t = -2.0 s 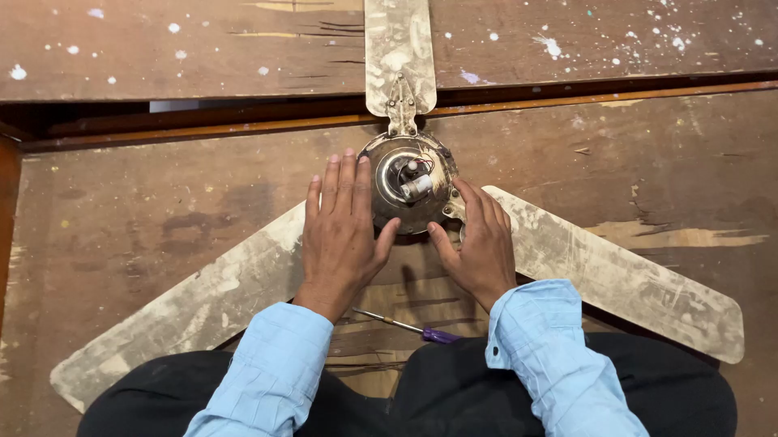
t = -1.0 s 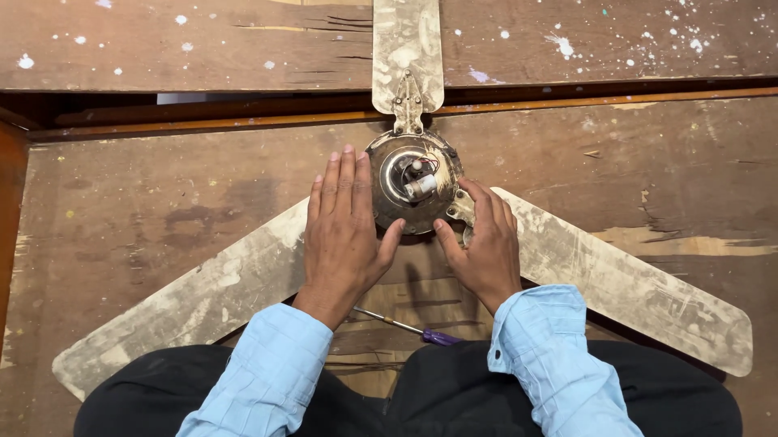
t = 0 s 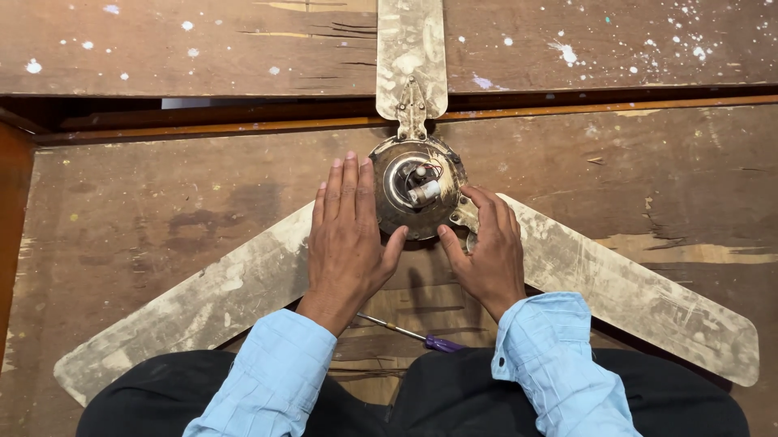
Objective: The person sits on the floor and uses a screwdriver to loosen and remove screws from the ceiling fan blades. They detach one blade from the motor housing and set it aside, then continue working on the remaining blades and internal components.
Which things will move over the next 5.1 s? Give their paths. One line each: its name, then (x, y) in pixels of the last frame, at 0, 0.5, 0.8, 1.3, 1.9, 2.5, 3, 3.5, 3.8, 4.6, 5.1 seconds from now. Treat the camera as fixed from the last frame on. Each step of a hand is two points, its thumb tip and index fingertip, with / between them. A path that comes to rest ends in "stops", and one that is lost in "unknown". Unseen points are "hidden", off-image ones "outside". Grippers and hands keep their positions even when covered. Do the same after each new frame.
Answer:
small greenish tester screwdriver: hidden hidden hidden hidden hidden hidden hidden hidden outside (449, 228) (444, 262)
left hand: (405, 232)/(363, 162) (404, 232)/(364, 162) (405, 231)/(363, 161) (408, 235)/(357, 157) outside outside outside outside outside (438, 295)/(410, 264) (379, 293)/(348, 191)
right hand: (443, 230)/(467, 188) (443, 232)/(467, 189) (444, 231)/(468, 186) (451, 250)/(478, 196) (201, 396)/(176, 345) outside outside outside outside (430, 263)/(428, 254) (457, 282)/(448, 253)

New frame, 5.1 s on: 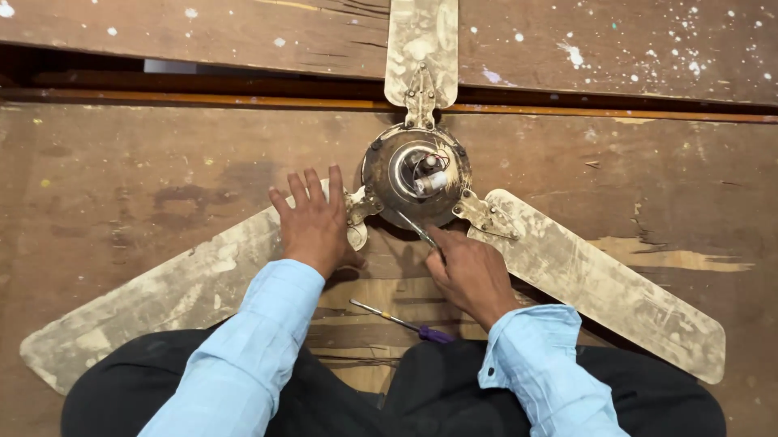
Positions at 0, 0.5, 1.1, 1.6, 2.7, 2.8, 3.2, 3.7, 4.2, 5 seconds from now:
three-blade ceiling fan: (416, 176) (416, 176) (416, 176) (416, 176) (416, 176) (416, 176) (416, 176) (426, 179) (427, 179) (432, 186)
purple-handled screwdriver: (407, 324) (407, 324) (407, 324) (407, 324) (418, 317) (418, 315) (440, 259) (445, 247) (441, 242) (424, 237)
small greenish tester screwdriver: (422, 233) (401, 223) (395, 232) (388, 228) (420, 301) stops
left hand: (360, 261)/(332, 163) (340, 239)/(325, 171) (338, 233)/(327, 174) (340, 238)/(330, 177) (348, 229)/(339, 179) (349, 228)/(339, 178) (348, 232)/(340, 179) (349, 229)/(339, 178) (345, 228)/(340, 179) (346, 229)/(348, 177)
right hand: (433, 252)/(426, 225) (424, 261)/(417, 229) (432, 268)/(422, 233) (424, 264)/(414, 231) (426, 328)/(437, 321) (426, 347)/(434, 326) (447, 297)/(454, 282) (450, 284)/(443, 260) (455, 281)/(435, 245) (445, 285)/(429, 249)

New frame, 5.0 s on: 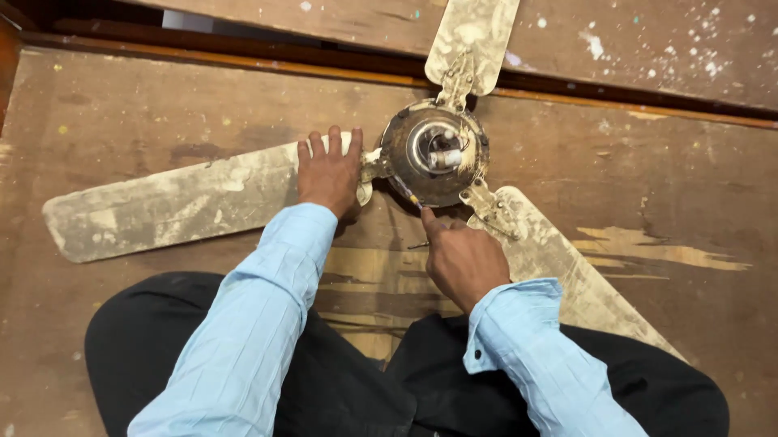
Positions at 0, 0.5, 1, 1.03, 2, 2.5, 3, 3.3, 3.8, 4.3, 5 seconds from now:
three-blade ceiling fan: (434, 153) (428, 147) (431, 145) (432, 144) (431, 138) (432, 137) (429, 146) (427, 142) stops
purple-handled screwdriver: (419, 204) (424, 207) (412, 187) (410, 183) (392, 138) (395, 138) (398, 136) (400, 134) (403, 132) (401, 116) (400, 132)
left hand: (346, 182)/(353, 129) (342, 171)/(350, 127) (345, 169)/(358, 132) (346, 168)/(359, 131) (345, 167)/(359, 123) (346, 167)/(359, 123) (346, 168)/(359, 125) (344, 166)/(356, 123) (347, 168)/(358, 121) (347, 169)/(359, 120) (341, 166)/(348, 113)
right hand: (441, 241)/(428, 205) (444, 239)/(434, 211) (434, 226)/(423, 190) (431, 222)/(420, 186) (397, 171)/(406, 159) (397, 171)/(407, 162) (435, 140)/(432, 133) (402, 179)/(394, 167) (424, 158)/(416, 148) (413, 130)/(418, 132) (411, 160)/(413, 150)

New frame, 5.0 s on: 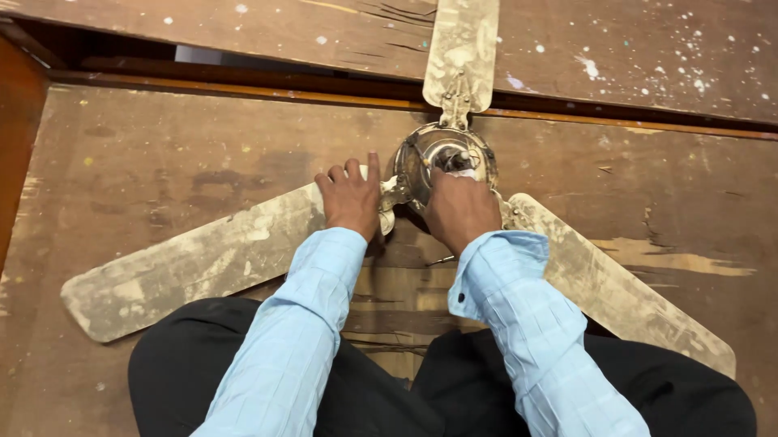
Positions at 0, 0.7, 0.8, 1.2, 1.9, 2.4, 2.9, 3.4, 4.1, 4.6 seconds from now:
three-blade ceiling fan: (445, 170) (443, 169) (444, 168) (448, 170) (453, 186) (470, 163) (483, 102) (484, 107) (450, 128) (450, 128)
purple-handled screwdriver: (428, 168) (550, 175) (568, 185) (570, 196) (594, 320) stops
small greenish tester screwdriver: (442, 260) (442, 260) (442, 260) (442, 260) (442, 260) (442, 260) (442, 260) (442, 260) (456, 337) (458, 298)
left hand: (364, 200)/(370, 151) (360, 199)/(371, 149) (360, 199)/(371, 149) (361, 197)/(369, 143) (346, 173)/(328, 199) (350, 142)/(335, 174) (345, 52)/(313, 73) (354, 64)/(320, 95) (431, 336)/(402, 296) (452, 320)/(440, 307)
right hand: (435, 193)/(435, 183) (559, 185)/(563, 184) (572, 190)/(577, 189) (561, 202)/(575, 194) (547, 204)/(543, 226) (580, 182)/(571, 213) (599, 109)/(599, 146) (598, 116)/(598, 147) (476, 340)/(471, 324) (475, 340)/(481, 316)

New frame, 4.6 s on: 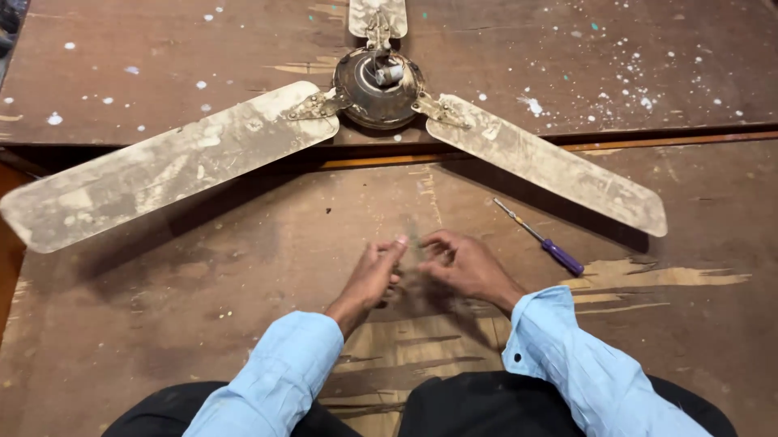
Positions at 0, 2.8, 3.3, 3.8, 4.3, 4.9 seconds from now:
purple-handled screwdriver: (540, 239) outside (369, 17) outside outside outside
small greenish tester screwdriver: (412, 246) hidden (228, 251) outside hidden hidden
left hand: (400, 244)/(395, 254) (180, 304)/(183, 305) (189, 238)/(192, 236) outside unknown
right hand: (428, 265)/(432, 249) outside (378, 31)/(377, 23) outside outside (370, 26)/(373, 10)

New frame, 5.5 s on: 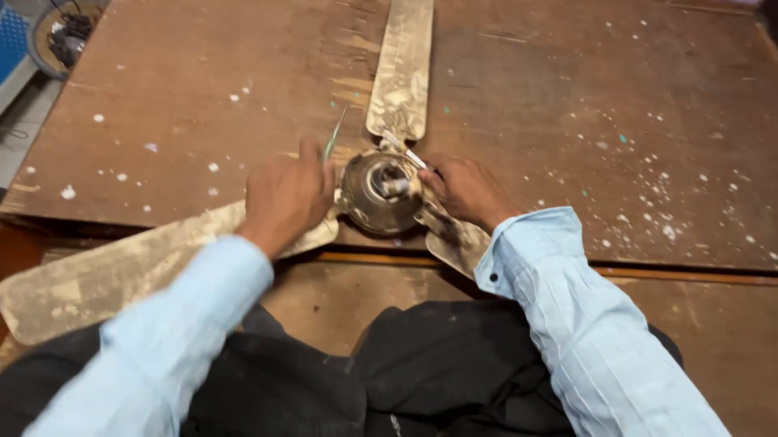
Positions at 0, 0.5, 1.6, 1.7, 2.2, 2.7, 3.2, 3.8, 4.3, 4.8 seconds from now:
three-blade ceiling fan: (383, 191) (383, 191) (389, 199) (387, 198) (393, 188) (400, 184) (396, 186) (396, 183) (394, 188) (400, 187)
purple-handled screwdriver: (416, 160) (398, 187) (401, 241) (397, 238) (380, 218) (386, 200) (375, 190) (376, 184) (397, 160) (411, 235)
small greenish tester screwdriver: (332, 138) (299, 165) (318, 181) stops
left hand: (331, 164)/(312, 151) (316, 184)/(318, 182) (358, 253)/(321, 183) (362, 264)/(329, 188) (352, 236)/(342, 185) (347, 237)/(341, 189) (343, 230)/(338, 187) (343, 222)/(338, 185) (340, 219)/(333, 179) (342, 227)/(334, 176)
right hand: (421, 173)/(422, 165) (403, 198)/(405, 182) (408, 258)/(411, 245) (407, 259)/(411, 246) (396, 250)/(394, 228) (396, 227)/(396, 210) (386, 225)/(386, 198) (381, 213)/(385, 193) (410, 175)/(402, 151) (430, 273)/(418, 237)

